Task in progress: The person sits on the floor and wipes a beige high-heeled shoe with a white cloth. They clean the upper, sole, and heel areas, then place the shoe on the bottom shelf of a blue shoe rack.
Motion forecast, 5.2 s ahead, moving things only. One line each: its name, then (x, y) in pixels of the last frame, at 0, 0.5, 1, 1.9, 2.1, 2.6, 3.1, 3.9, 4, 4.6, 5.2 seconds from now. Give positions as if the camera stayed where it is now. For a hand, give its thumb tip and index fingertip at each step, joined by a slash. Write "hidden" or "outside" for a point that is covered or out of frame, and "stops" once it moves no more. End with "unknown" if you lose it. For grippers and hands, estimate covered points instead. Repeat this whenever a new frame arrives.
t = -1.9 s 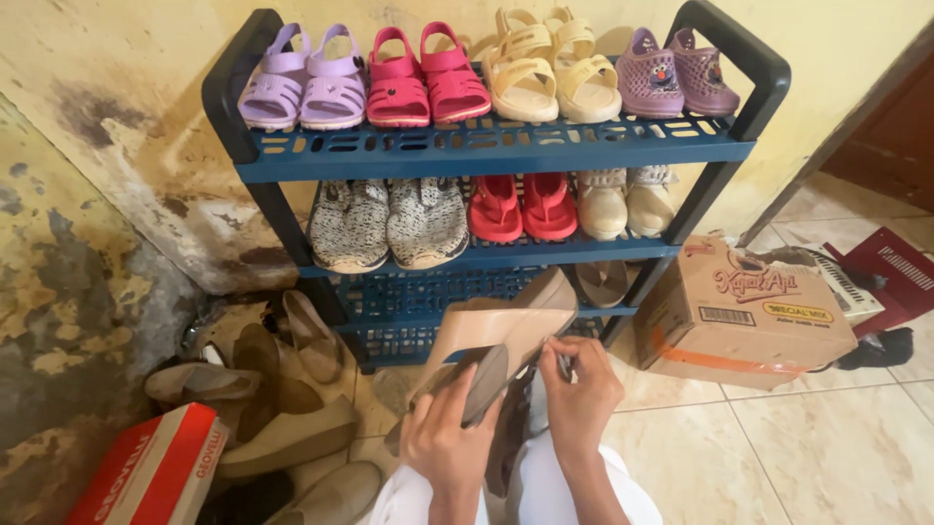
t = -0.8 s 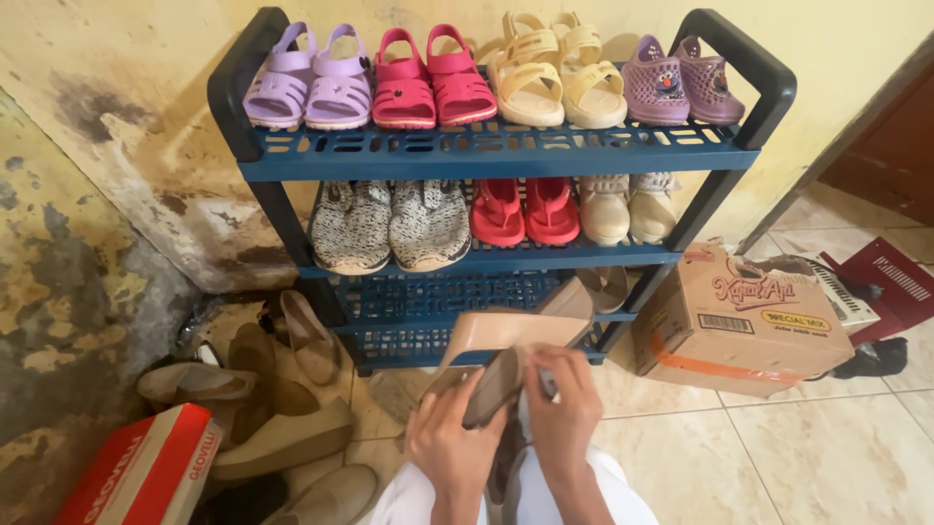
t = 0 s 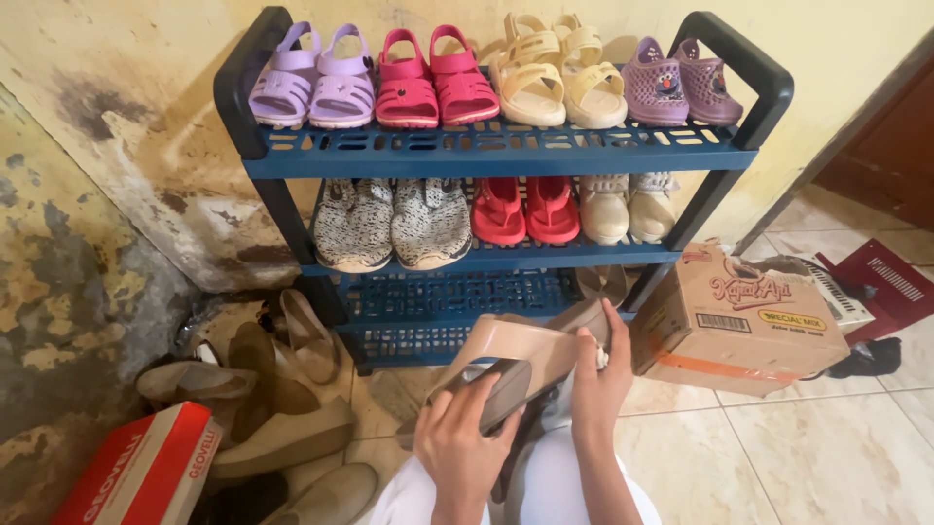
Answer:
beige wedge thong sandal: (518, 360) (502, 367) (506, 354) (503, 363) (505, 362) (490, 371) (485, 364) (478, 361) (478, 358) (495, 332) (490, 301)
white cloth: (562, 401) (543, 393) (541, 392) (560, 385) (559, 378) (534, 372) (518, 346) (509, 355) (511, 352) (523, 336) (542, 387)
left hand: (515, 409)/(493, 377) (533, 401)/(496, 325) (513, 364)/(499, 338) (537, 393)/(517, 341) (530, 391)/(521, 343) (520, 383)/(495, 336) (512, 391)/(491, 340) (500, 384)/(489, 341) (504, 386)/(489, 338) (522, 342)/(508, 308) (506, 310)/(494, 267)
right hand: (586, 331)/(605, 303) (550, 337)/(578, 306) (526, 356)/(556, 318) (585, 330)/(589, 358) (538, 340)/(556, 354) (533, 364)/(528, 340) (529, 352)/(525, 340) (515, 371)/(505, 360) (527, 361)/(516, 347) (532, 347)/(525, 332) (529, 300)/(525, 286)

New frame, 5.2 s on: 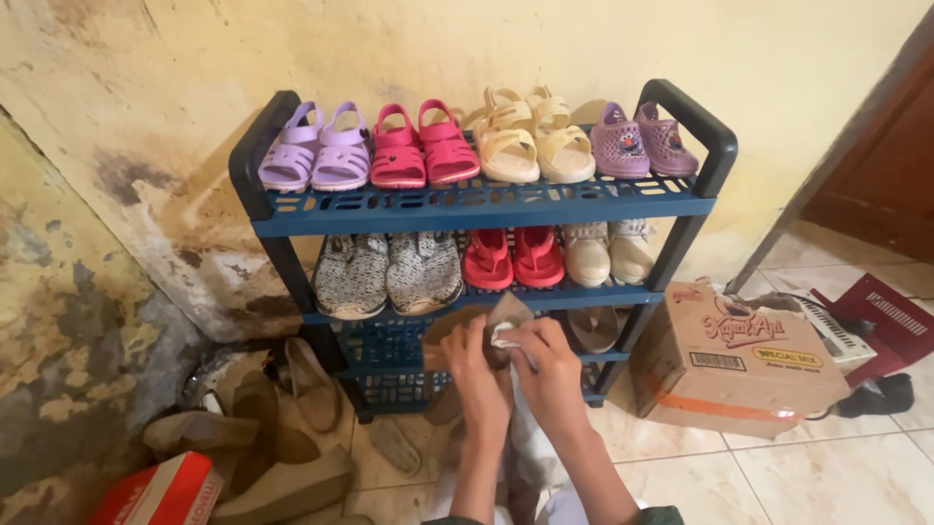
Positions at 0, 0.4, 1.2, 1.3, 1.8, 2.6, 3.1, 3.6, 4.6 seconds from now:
beige wedge thong sandal: (482, 347) (504, 338) (483, 344) (482, 340) (496, 331) (504, 338) (485, 342) stops
white cloth: (528, 430) (554, 420) (542, 426) (540, 425) (535, 428) (548, 423) (536, 433) (547, 426) (536, 435)
left hand: (498, 356)/(485, 314) (535, 347)/(514, 300) (518, 344)/(492, 306) (519, 348)/(496, 298) (509, 334)/(491, 331) (532, 361)/(510, 330) (519, 355)/(498, 314) (523, 366)/(507, 330) (519, 346)/(489, 312)
right hand: (515, 345)/(511, 332) (565, 301)/(568, 289) (510, 333)/(500, 318) (522, 327)/(510, 312) (497, 345)/(491, 331) (561, 311)/(564, 301) (511, 334)/(507, 317) (547, 321)/(552, 314) (516, 333)/(517, 315)

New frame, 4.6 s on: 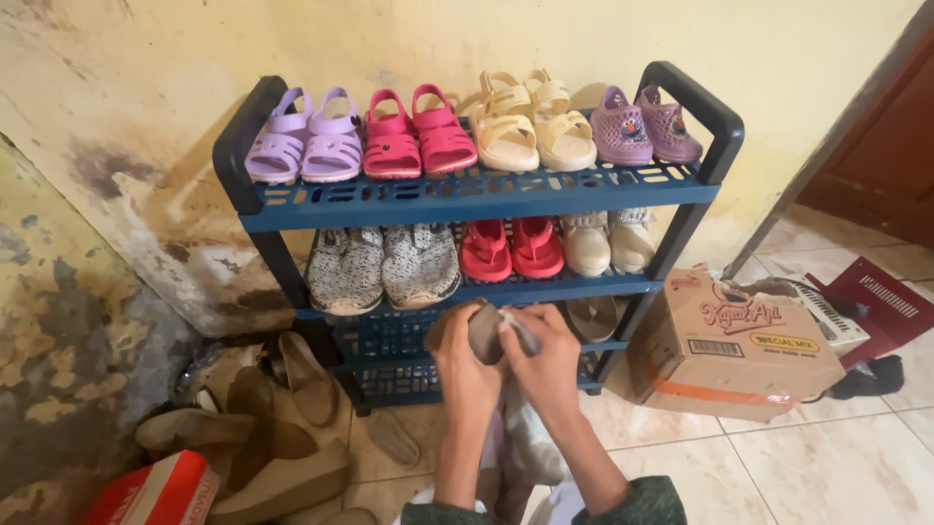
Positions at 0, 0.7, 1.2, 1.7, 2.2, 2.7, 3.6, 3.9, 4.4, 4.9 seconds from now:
beige wedge thong sandal: (479, 335) (483, 336) (475, 337) (487, 339) (478, 340) (476, 341) (508, 342) (542, 338) (542, 352) (542, 359)
white cloth: (531, 430) (529, 428) (535, 427) (542, 428) (536, 422) (510, 394) (531, 421) (539, 431) (548, 421) (557, 439)
left hand: (510, 340)/(479, 306) (518, 340)/(477, 317) (511, 346)/(479, 325) (519, 356)/(477, 321) (515, 346)/(474, 331) (512, 333)/(468, 331) (543, 344)/(504, 328) (495, 350)/(488, 340) (471, 348)/(479, 352) (492, 361)/(492, 351)
right hand: (507, 327)/(508, 308) (522, 321)/(519, 308) (520, 326)/(516, 314) (522, 322)/(520, 314) (510, 327)/(501, 324) (484, 382)/(523, 340) (517, 356)/(545, 334) (550, 343)/(580, 324) (594, 334)/(584, 327) (608, 332)/(587, 332)

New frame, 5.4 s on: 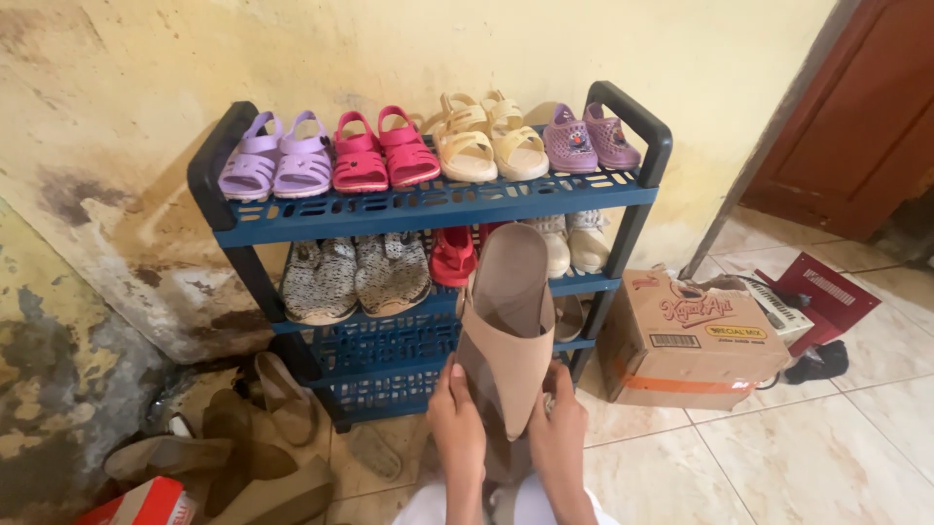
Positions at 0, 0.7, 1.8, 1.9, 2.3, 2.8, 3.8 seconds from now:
beige wedge thong sandal: (508, 343) (586, 369) (554, 385) (549, 385) (545, 379) (540, 375) (533, 356)
white cloth: (506, 456) (465, 470) stops
left hand: (455, 369)/(457, 357) (534, 392)/(536, 375) (523, 415)/(522, 406) (519, 413)/(518, 405) (518, 408)/(519, 399) (512, 398)/(512, 390) (532, 399)/(508, 384)
right hand: (537, 383)/(545, 362) (618, 406)/(622, 391) (588, 399)/(587, 389) (583, 396)/(582, 384) (578, 387)/(575, 378) (572, 410)/(577, 396) (560, 383)/(562, 372)

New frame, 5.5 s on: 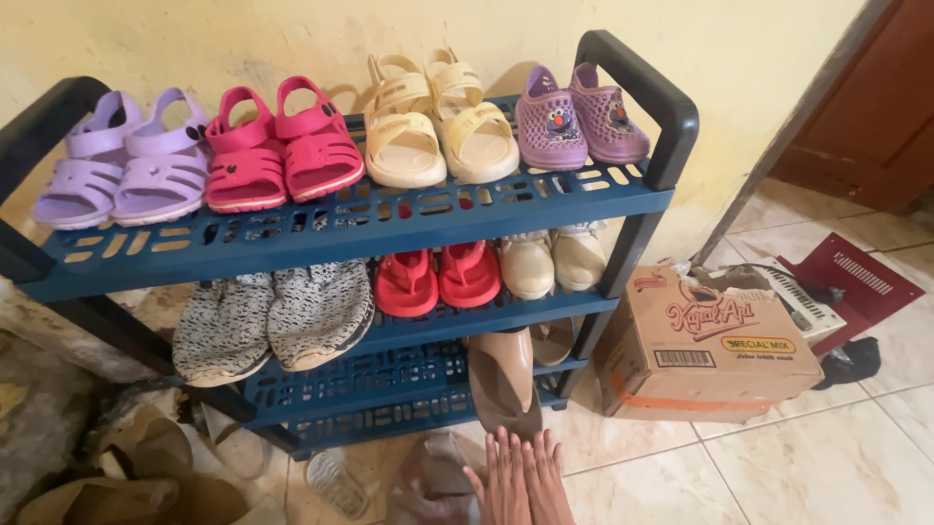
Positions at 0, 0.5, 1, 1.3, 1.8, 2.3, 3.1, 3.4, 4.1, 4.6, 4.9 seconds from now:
beige wedge thong sandal: (505, 376) (495, 368) (497, 363) (495, 356) (494, 355) (492, 350) (490, 345) (490, 345) (483, 357) stops
right hand: (466, 468)/(494, 434) (512, 462)/(518, 425) (517, 451)/(515, 412) (515, 438)/(513, 400) (512, 431)/(510, 391) (507, 417)/(508, 379) (506, 411)/(506, 371) (503, 411)/(505, 370) (486, 431)/(502, 381) (421, 466)/(421, 416) (323, 517)/(308, 492)

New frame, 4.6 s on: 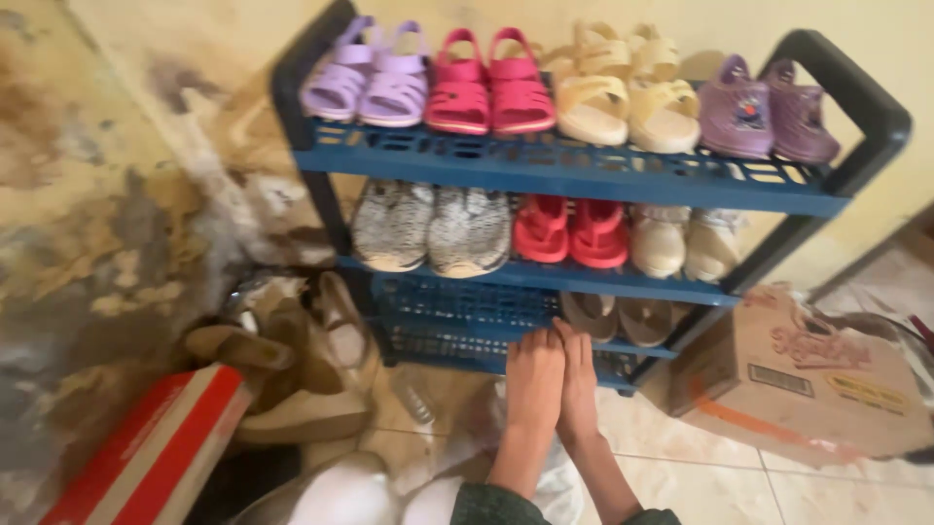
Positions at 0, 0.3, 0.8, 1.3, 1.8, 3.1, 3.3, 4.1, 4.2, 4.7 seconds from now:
left hand: (549, 356)/(550, 337) (474, 368)/(475, 352) (316, 414)/(327, 399) (249, 486)/(264, 471) (263, 497)/(276, 490) (308, 501)/(298, 487) (304, 498)/(298, 486) (307, 507)/(318, 503) (317, 513)/(328, 502) (306, 500)/(310, 498)
right hand: (545, 360)/(557, 319) (474, 365)/(469, 342) (326, 402)/(324, 397) (255, 475)/(256, 474) (267, 485)/(269, 488) (298, 490)/(283, 484) (297, 490)/(287, 484) (297, 494)/(300, 489) (297, 498)/(299, 492) (312, 478)/(317, 481)

